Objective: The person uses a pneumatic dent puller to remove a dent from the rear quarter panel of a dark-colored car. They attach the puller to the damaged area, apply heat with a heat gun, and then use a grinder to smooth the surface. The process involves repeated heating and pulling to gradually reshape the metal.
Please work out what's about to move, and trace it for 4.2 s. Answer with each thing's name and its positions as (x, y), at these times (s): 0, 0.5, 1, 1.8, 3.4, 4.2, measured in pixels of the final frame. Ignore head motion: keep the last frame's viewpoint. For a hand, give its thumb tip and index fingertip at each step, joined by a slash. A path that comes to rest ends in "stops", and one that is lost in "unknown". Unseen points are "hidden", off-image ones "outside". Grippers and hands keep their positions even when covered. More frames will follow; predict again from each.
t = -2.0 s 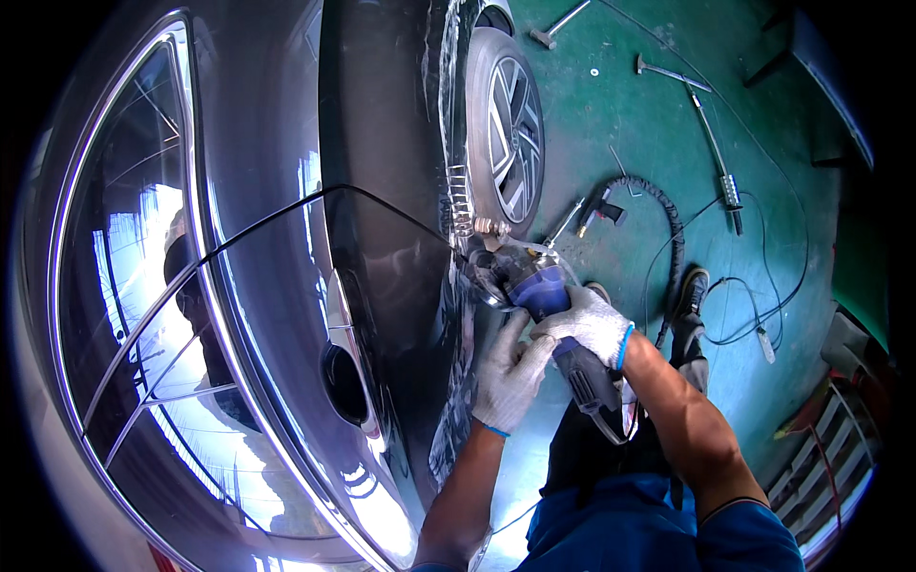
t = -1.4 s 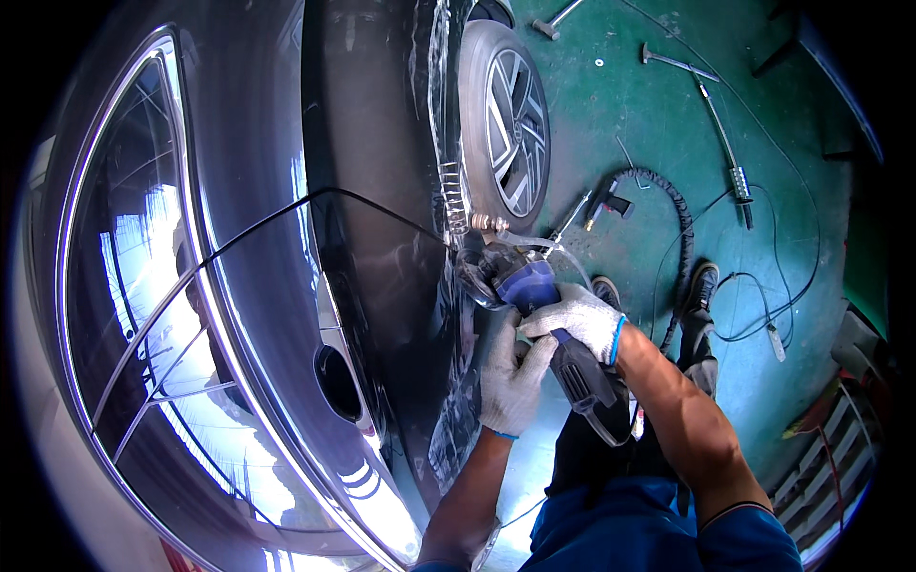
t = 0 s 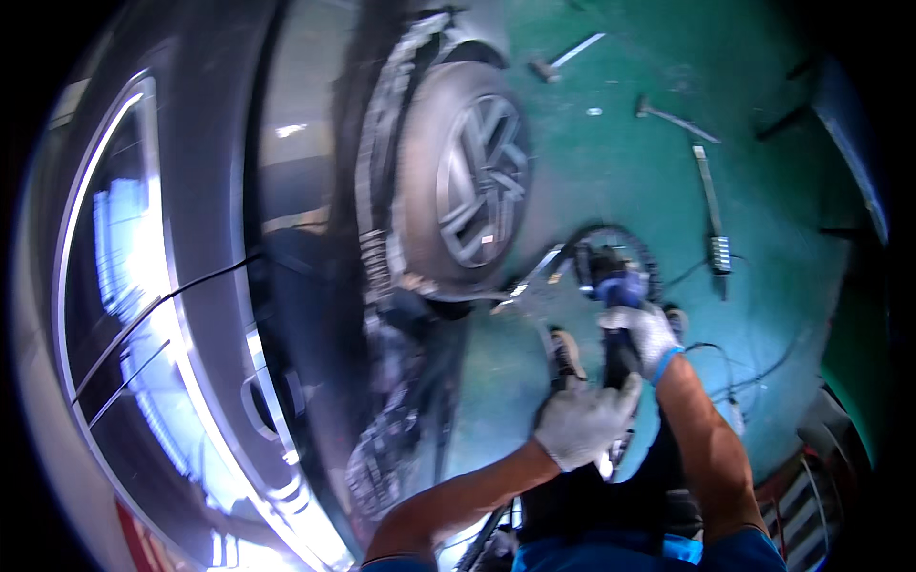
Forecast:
blue angle grinder: (623, 297) (647, 177) (638, 169) (619, 207) stops
black dent puller welding gun with brass tip: (584, 262) (584, 262) (584, 262) (573, 228) (487, 288) (485, 290)
left hand: (628, 418)/(629, 376) (597, 320)/(608, 313) (532, 327)/(530, 313) (523, 324)/(510, 307) (385, 304)/(381, 294) (386, 307)/(381, 293)
right hand: (609, 315)/(608, 309) (662, 198)/(666, 179) (642, 167)/(643, 147) (578, 244)/(574, 246) (484, 311)/(457, 276) (483, 316)/(457, 274)

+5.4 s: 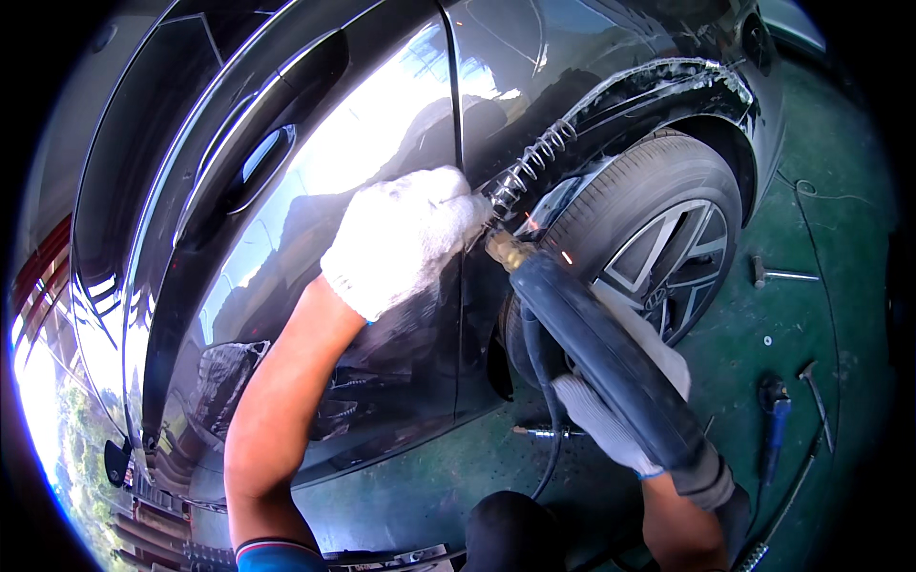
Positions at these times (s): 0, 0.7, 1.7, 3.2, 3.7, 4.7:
black dent puller welding gun with brass tip: (601, 357) (665, 421) (680, 413) (683, 399) (679, 399) (611, 351)
left hand: (461, 232)/(472, 204) (450, 373)/(439, 360) (457, 236)/(475, 211) (435, 256)/(436, 239) (473, 236)/(481, 216) (472, 241)/(485, 213)
right hand: (568, 386)/(603, 302) (619, 463)/(652, 387) (644, 447)/(657, 398) (655, 428)/(658, 400) (651, 432)/(652, 408) (571, 379)/(594, 304)

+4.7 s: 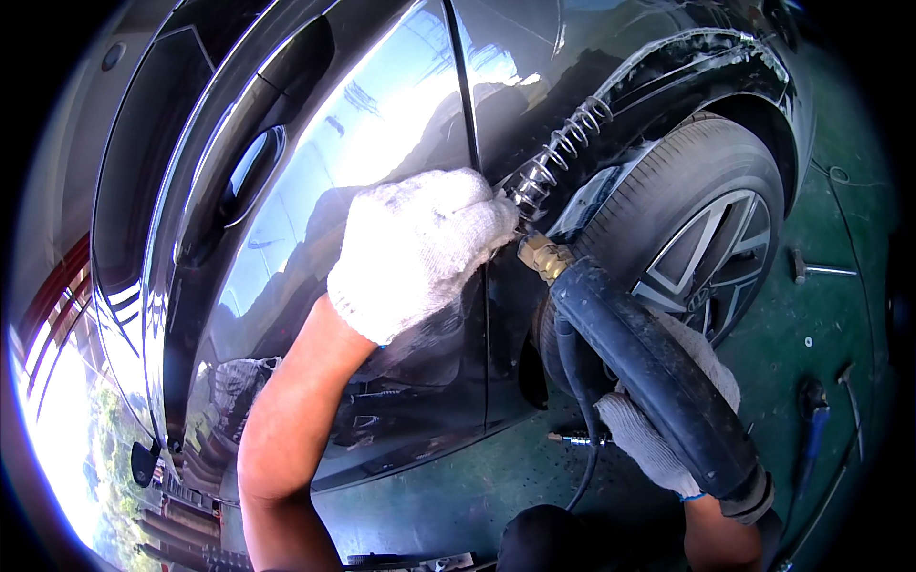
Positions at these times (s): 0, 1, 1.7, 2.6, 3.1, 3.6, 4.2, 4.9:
black dent puller welding gun with brass tip: (651, 375) (724, 420) (727, 438) (720, 431) (706, 440) (645, 386) (629, 374) (686, 415)
left hand: (492, 248)/(504, 215) (454, 287)/(445, 258) (505, 463)/(508, 451) (489, 250)/(496, 227) (487, 253)/(497, 227) (476, 249)/(496, 225) (475, 248)/(496, 227) (456, 259)/(453, 225)
right hand: (605, 405)/(633, 319) (682, 443)/(712, 382) (684, 474)/(704, 418) (667, 473)/(691, 417) (654, 475)/(679, 416) (599, 423)/(635, 346) (587, 403)/(609, 331) (637, 445)/(677, 376)

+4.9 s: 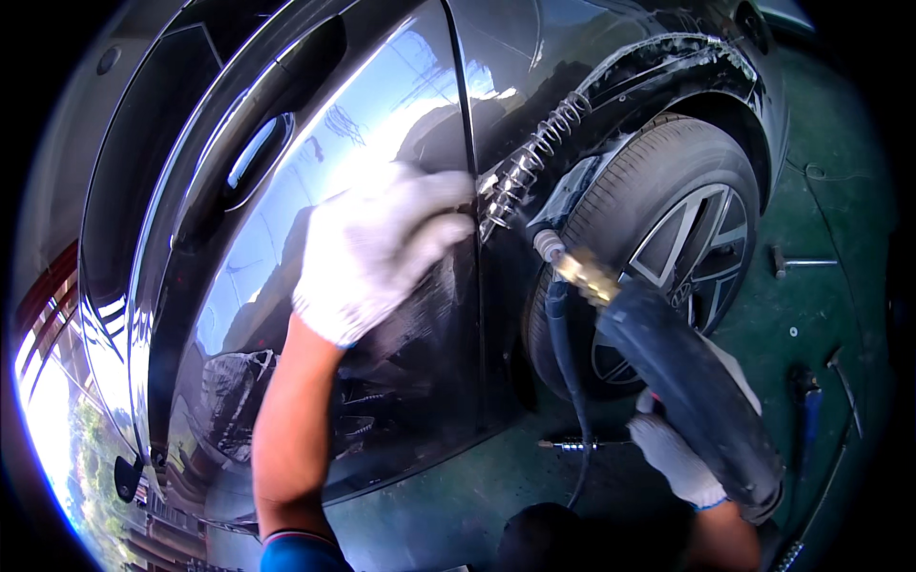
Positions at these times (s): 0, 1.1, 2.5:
black dent puller welding gun with brass tip: (687, 386) (798, 385) (739, 401)
left hand: (455, 239)/(453, 207) (532, 470)/(533, 457) (472, 248)/(483, 224)
right hand: (641, 422)/(674, 347) (761, 419)/(768, 373) (704, 444)/(703, 401)

